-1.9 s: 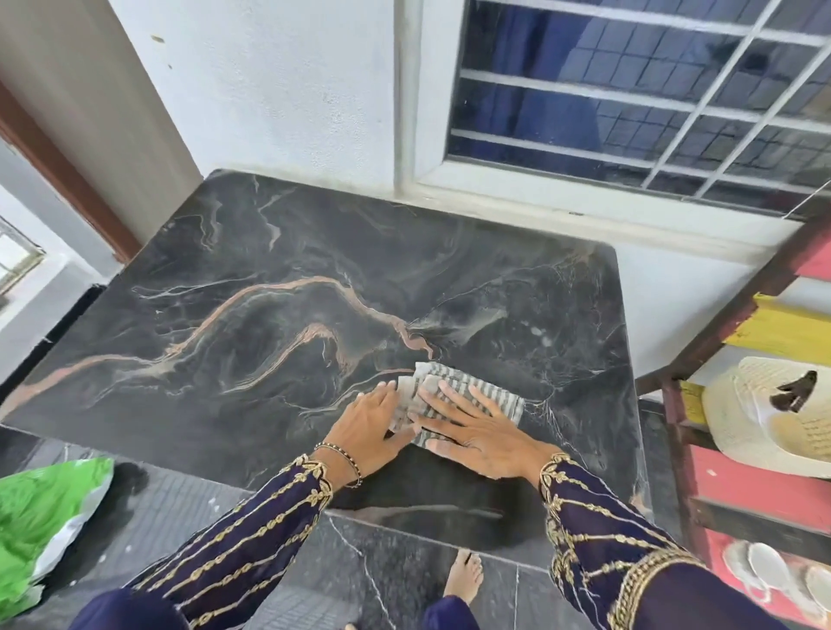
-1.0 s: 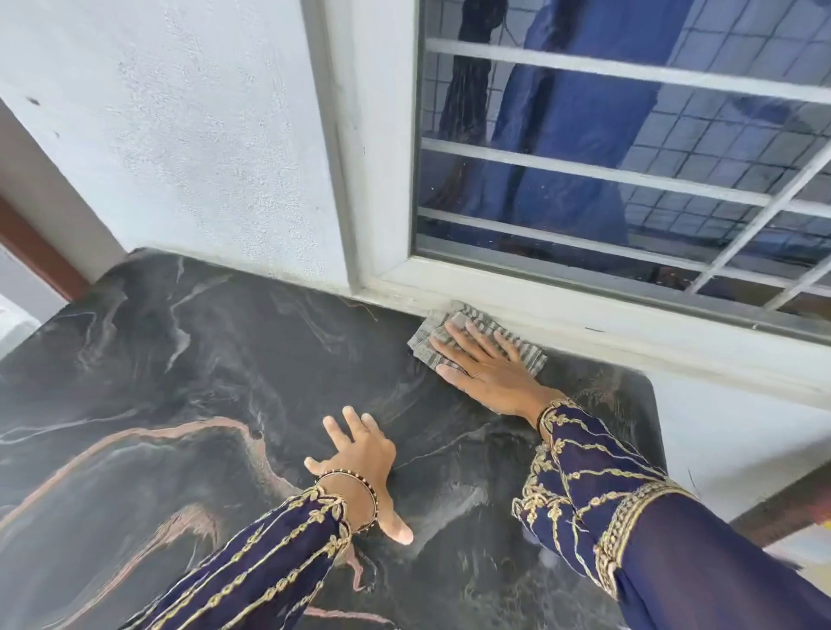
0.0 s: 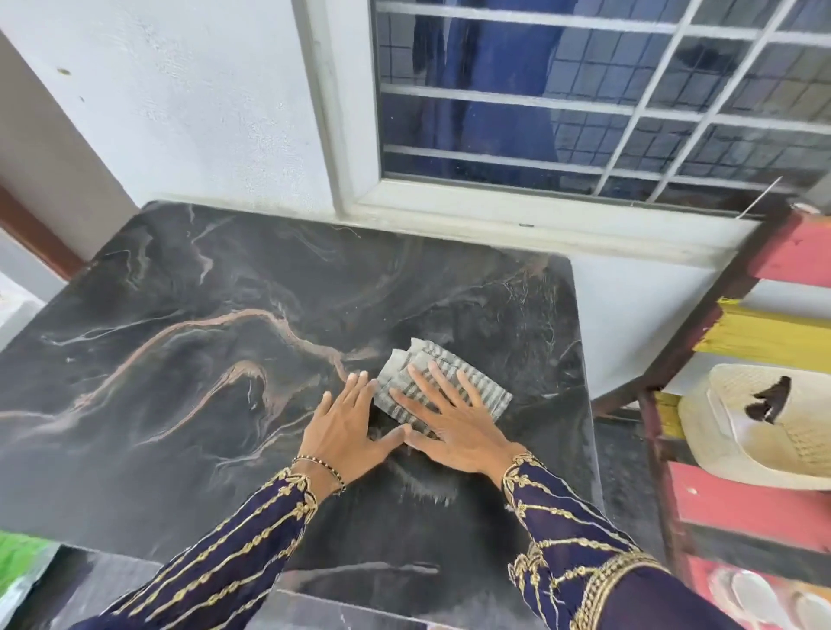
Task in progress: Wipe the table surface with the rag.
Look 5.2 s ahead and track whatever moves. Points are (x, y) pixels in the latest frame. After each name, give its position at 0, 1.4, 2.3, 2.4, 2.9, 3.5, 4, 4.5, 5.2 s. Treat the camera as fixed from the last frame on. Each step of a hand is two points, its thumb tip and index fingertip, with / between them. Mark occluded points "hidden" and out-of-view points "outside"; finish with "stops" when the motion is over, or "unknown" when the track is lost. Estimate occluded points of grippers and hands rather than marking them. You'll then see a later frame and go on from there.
grey checked rag: (441, 387) (484, 413) (484, 267) (489, 266) (530, 270) (538, 336) (538, 466) (541, 557) (428, 548)
left hand: (406, 423)/(375, 373) (460, 445)/(430, 388) (476, 369)/(433, 303) (477, 370)/(433, 302) (479, 369)/(434, 301) (480, 366)/(453, 331) (460, 543)/(444, 499) (404, 619)/(389, 562) (339, 597)/(361, 530)
right hand: (403, 428)/(394, 385) (469, 446)/(447, 415) (478, 267)/(464, 251) (485, 269)/(470, 251) (517, 271)/(509, 251) (526, 357)/(524, 327) (532, 536)/(525, 485) outside/(506, 596) (437, 599)/(421, 555)

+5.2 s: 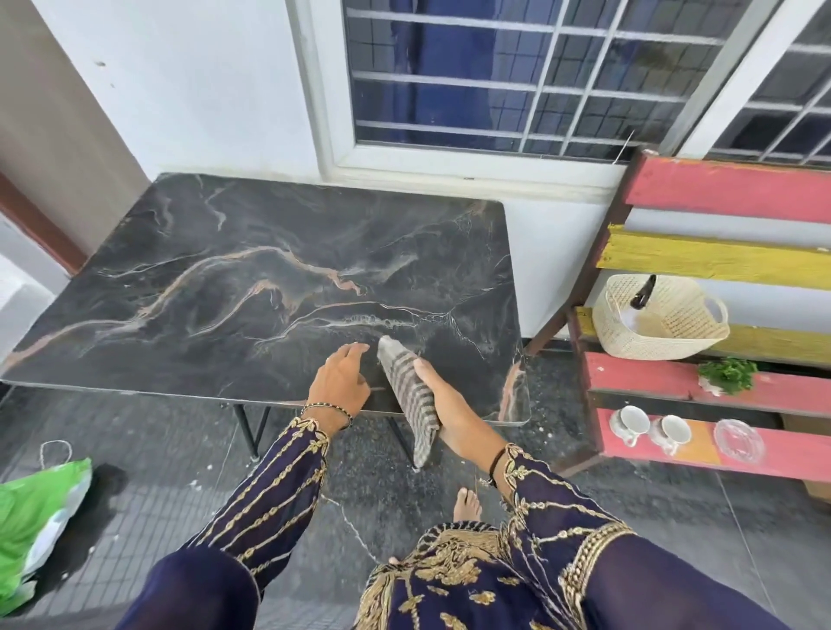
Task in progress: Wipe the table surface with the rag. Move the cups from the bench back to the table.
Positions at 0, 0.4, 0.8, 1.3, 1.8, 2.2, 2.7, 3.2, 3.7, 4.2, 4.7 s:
grey checked rag: (409, 396) (480, 354) (602, 345) (679, 325) (653, 330) stops
white cup: (630, 423) (630, 423) (630, 423) (630, 423) (630, 423) (630, 423) (627, 422) (622, 373) (536, 332) (337, 336) (253, 308)
white cup: (671, 433) (671, 433) (671, 433) (671, 433) (671, 433) (671, 433) (668, 423) (675, 371) (597, 319) (387, 307) (311, 292)
left hand: (355, 378)/(365, 347) (454, 336)/(459, 319) (610, 318)/(609, 311) (653, 349)/(651, 348) (632, 386)/(627, 386) (632, 409)/(623, 401) (624, 406)/(621, 403) (623, 359)/(622, 353) (538, 322)/(545, 323) (317, 319)/(326, 315) (224, 284)/(233, 283)
right hand: (413, 368)/(403, 360) (512, 311)/(489, 323) (666, 298)/(640, 301) (720, 289)/(719, 287) (706, 328)/(703, 321) (671, 398)/(668, 392) (661, 428)/(657, 411) (664, 372)/(662, 349) (588, 323)/(580, 294) (371, 311)/(377, 292) (291, 294)/(307, 278)

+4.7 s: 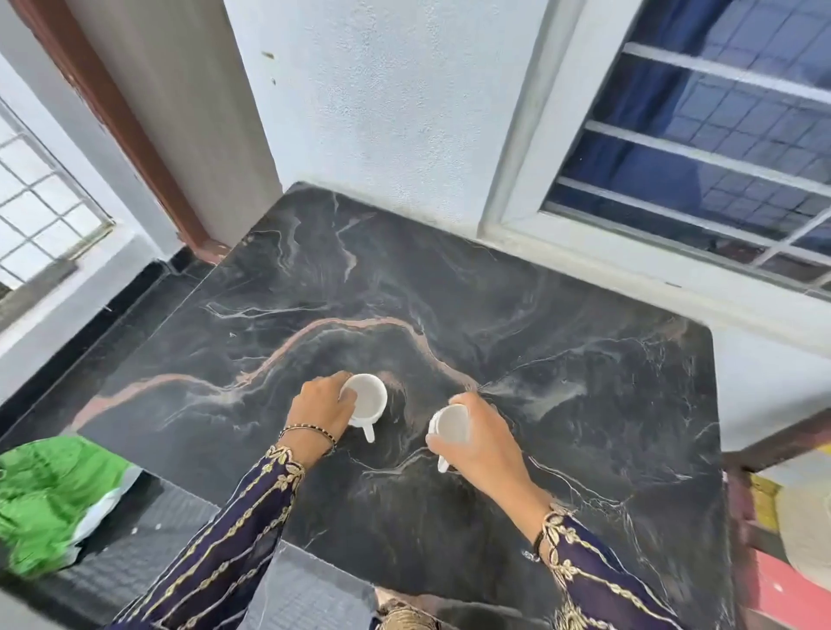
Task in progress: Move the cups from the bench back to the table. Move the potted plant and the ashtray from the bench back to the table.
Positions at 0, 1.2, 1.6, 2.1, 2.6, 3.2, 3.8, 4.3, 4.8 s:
small green potted plant: outside outside outside outside outside outside outside (683, 496) (568, 366)
clear glass ashtray: outside outside outside outside outside outside outside (746, 593) (621, 414)
left hand: (346, 390)/(354, 383) (594, 467)/(586, 449) outside outside outside outside outside (720, 567)/(749, 529) (577, 386)/(598, 359)
right hand: (429, 437)/(450, 408) (622, 501)/(632, 459) outside outside outside outside outside outside/(755, 531) (602, 441)/(628, 374)

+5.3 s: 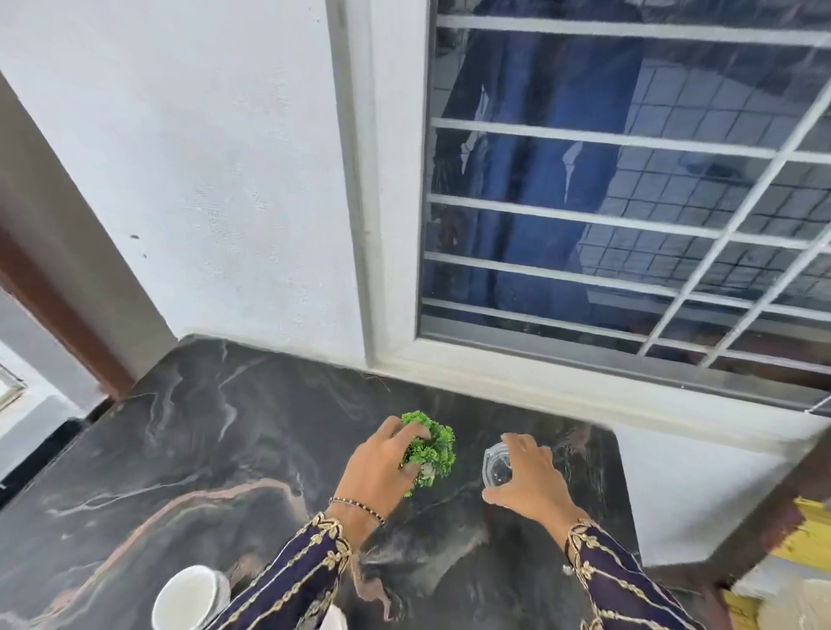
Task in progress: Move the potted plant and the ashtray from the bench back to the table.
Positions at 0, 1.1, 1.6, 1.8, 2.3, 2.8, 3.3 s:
white cup: (191, 601) (191, 601) (191, 601) (191, 601) (191, 601) (191, 601) (215, 593)
white cup: (334, 620) (334, 620) (334, 620) (334, 620) (334, 620) (334, 620) outside
small green potted plant: (426, 449) (312, 427) (240, 379) (235, 380) stops
clear glass ashtray: (501, 468) (519, 459) stops
left hand: (413, 464)/(429, 434) (291, 437)/(303, 405) (213, 385)/(230, 359) (214, 389)/(227, 354) (197, 437)/(211, 416) (196, 609)/(192, 546) outside/(199, 562)
right hand: (482, 492)/(503, 434) (305, 466)/(323, 427) (224, 404)/(243, 381) (225, 409)/(246, 389) (238, 449)/(267, 428) (261, 603)/(304, 562) outside/(314, 611)

